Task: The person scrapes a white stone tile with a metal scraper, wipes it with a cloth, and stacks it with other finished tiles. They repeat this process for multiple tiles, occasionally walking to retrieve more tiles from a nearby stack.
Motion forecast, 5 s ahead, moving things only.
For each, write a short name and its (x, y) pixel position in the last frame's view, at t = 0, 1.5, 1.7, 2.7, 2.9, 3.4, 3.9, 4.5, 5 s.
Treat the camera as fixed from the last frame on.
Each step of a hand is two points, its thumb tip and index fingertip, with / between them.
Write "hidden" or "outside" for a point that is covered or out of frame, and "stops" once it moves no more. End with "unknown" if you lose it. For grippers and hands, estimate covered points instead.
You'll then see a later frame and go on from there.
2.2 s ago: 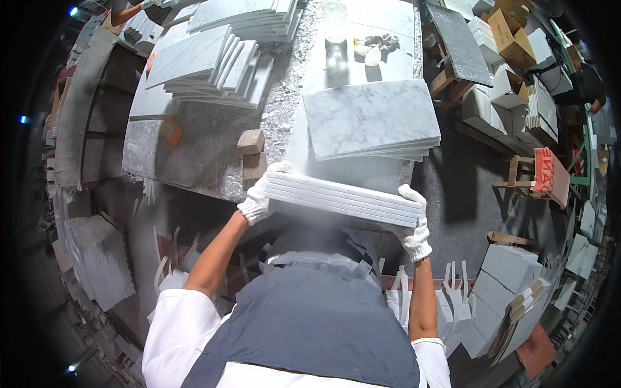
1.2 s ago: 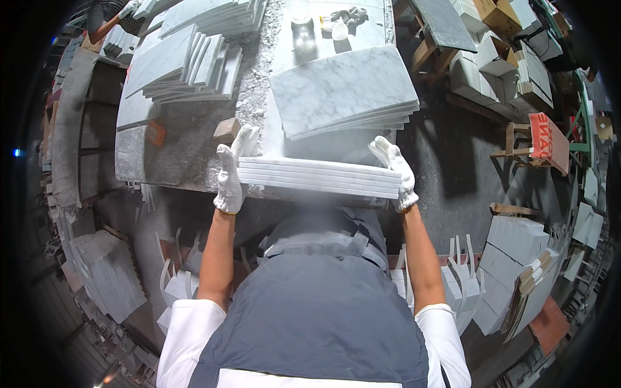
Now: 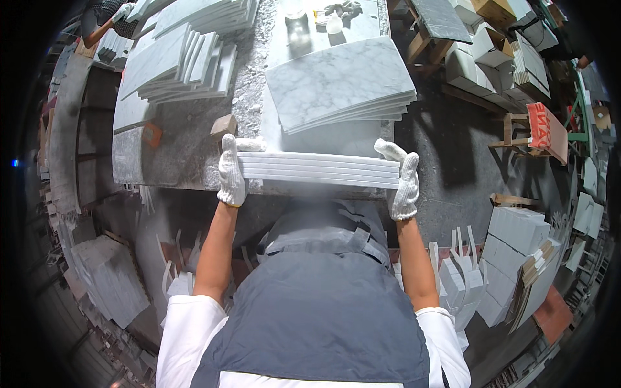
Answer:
stack of white marble tiles: (319, 170) (319, 171) (319, 172) (453, 193) (477, 182) (479, 97) (454, 26) outside outside
left hand: (226, 138)/(255, 146) (253, 179)/(233, 150) (265, 173)/(257, 144) (418, 216)/(400, 197) (450, 189)/(431, 174) (462, 81)/(443, 80) (427, 32)/(403, 39) (392, 12)/(379, 34) outside/(362, 5)
right hand: (416, 154)/(385, 146) (372, 176)/(378, 158) (374, 174)/(377, 160) (484, 188)/(478, 178) (499, 188)/(493, 179) (506, 128)/(499, 126) (480, 23)/(469, 27) outside outside

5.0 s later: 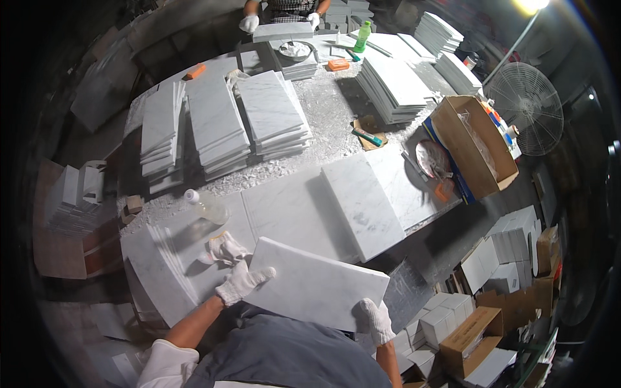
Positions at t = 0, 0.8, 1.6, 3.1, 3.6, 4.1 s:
stack of white marble tiles: (315, 284) (356, 196) (360, 196) stops
left hand: (271, 274)/(262, 271) (347, 159)/(329, 164) (352, 165)/(342, 146) (368, 237)/(367, 212) (370, 249)/(364, 242) (339, 256)/(338, 254)
right hand: (364, 299)/(361, 298) (372, 241)/(368, 256) (383, 261)/(380, 256) (425, 245)/(432, 228) (340, 186)/(326, 167) (369, 240)/(345, 229)

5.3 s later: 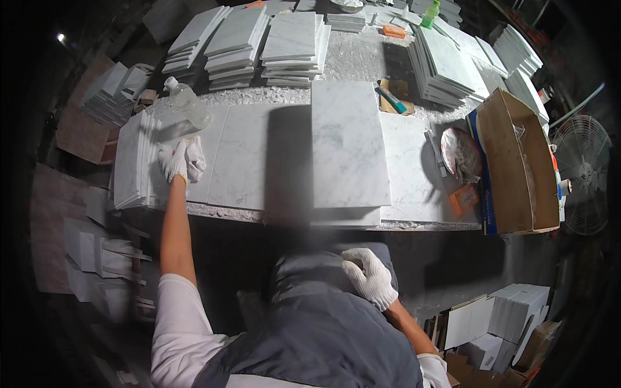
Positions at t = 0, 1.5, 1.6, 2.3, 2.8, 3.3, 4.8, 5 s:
small plastic glue bottle: (168, 150) (270, 172) (270, 171) (267, 172) (277, 172) (268, 174) stops
flat metal scraper: hidden (479, 170) (480, 169) (472, 178) (465, 160) (350, 148) (340, 153) (335, 153)
left hand: (183, 143)/(164, 151) (269, 175)/(259, 167) (269, 175)/(259, 168) (268, 177)/(257, 169) (281, 176)/(269, 169) (280, 178)/(267, 169) (283, 185)/(269, 173) (284, 186)/(270, 174)
right hand: (344, 264)/(347, 254) (485, 179)/(486, 175) (487, 178)/(487, 175) (476, 174)/(474, 173) (477, 169)/(475, 165) (368, 149)/(367, 147) (347, 169)/(343, 151) (345, 168)/(339, 152)

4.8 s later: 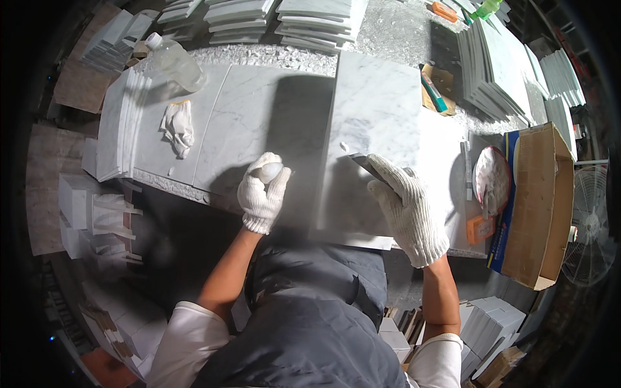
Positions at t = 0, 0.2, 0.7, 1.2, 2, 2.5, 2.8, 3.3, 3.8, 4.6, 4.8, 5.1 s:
small plastic glue bottle: (270, 171) (270, 171) (270, 172) (270, 170) (269, 166) (267, 162) (271, 155) (293, 147) (300, 143) (307, 143) stops
flat metal scraper: (363, 162) (356, 158) (347, 146) (345, 140) (353, 165) (345, 151) (368, 178) (363, 181) (378, 189) stops
left hand: (284, 172)/(269, 157) (285, 173)/(270, 158) (285, 173)/(269, 158) (284, 171)/(268, 155) (285, 166)/(268, 156) (281, 163)/(266, 152) (281, 163)/(264, 144) (283, 156)/(291, 129) (277, 156)/(301, 127) (282, 145)/(309, 128) stops
right hand: (369, 188)/(367, 160) (366, 182)/(362, 157) (357, 178)/(350, 148) (357, 171)/(353, 143) (368, 193)/(356, 167) (359, 180)/(352, 152) (379, 209)/(373, 179) (367, 214)/(372, 185) (374, 223)/(383, 197) stops

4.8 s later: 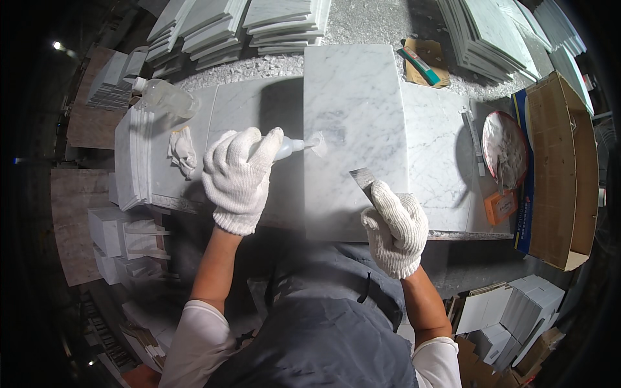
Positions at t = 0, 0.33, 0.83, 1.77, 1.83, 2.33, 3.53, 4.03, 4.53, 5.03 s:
small plastic glue bottle: (286, 147) (286, 148) (254, 151) (247, 151) (247, 151) (248, 151) (259, 150) stops
flat metal scraper: (363, 179) (363, 180) (427, 178) (510, 159) (509, 158) (509, 157) (384, 108) (382, 121) (372, 102) (375, 107)
left hand: (267, 154)/(282, 134) (268, 154)/(280, 133) (267, 156)/(253, 139) (257, 150)/(242, 148) (257, 150)/(242, 148) (258, 149)/(243, 148) (269, 150)/(253, 146) (268, 150)/(254, 146) (269, 150)/(254, 146) (265, 147)/(252, 141)
right hand: (366, 216)/(366, 187) (365, 215)/(366, 191) (420, 206)/(439, 174) (505, 166)/(510, 156) (506, 167)/(511, 157) (504, 168)/(507, 158) (395, 129)/(389, 105) (392, 143)/(391, 121) (383, 126)/(377, 104) (385, 133)/(382, 109)

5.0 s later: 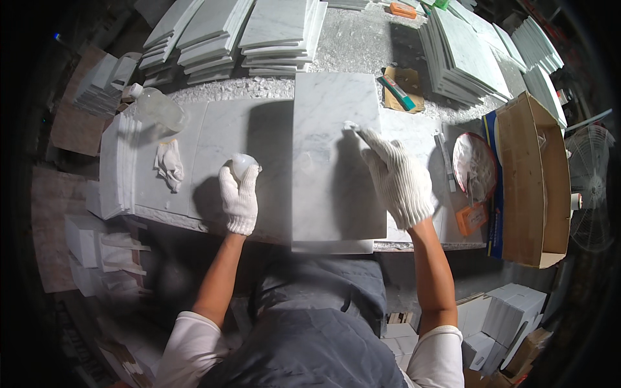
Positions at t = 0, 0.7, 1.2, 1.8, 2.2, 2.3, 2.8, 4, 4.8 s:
small plastic glue bottle: (243, 165) (305, 110) (319, 116) (323, 116) (322, 117) (322, 116) (252, 118) (239, 161) hidden
flat metal scraper: (357, 131) (340, 177) (330, 171) (329, 169) (329, 169) (330, 170) (377, 187) (322, 271) (341, 270)
left hand: (252, 165)/(239, 158) (286, 120)/(304, 96) (296, 114)/(316, 95) (301, 114)/(321, 98) (302, 114)/(322, 98) (302, 113)/(319, 99) (265, 127)/(252, 109) (282, 193)/(272, 175) (316, 161)/(307, 124)
right hand: (365, 154)/(362, 133) (348, 200)/(341, 171) (341, 205)/(338, 175) (339, 205)/(336, 173) (340, 204)/(337, 173) (341, 204)/(340, 173) (372, 208)/(383, 178) (331, 283)/(327, 269) (346, 275)/(343, 265)

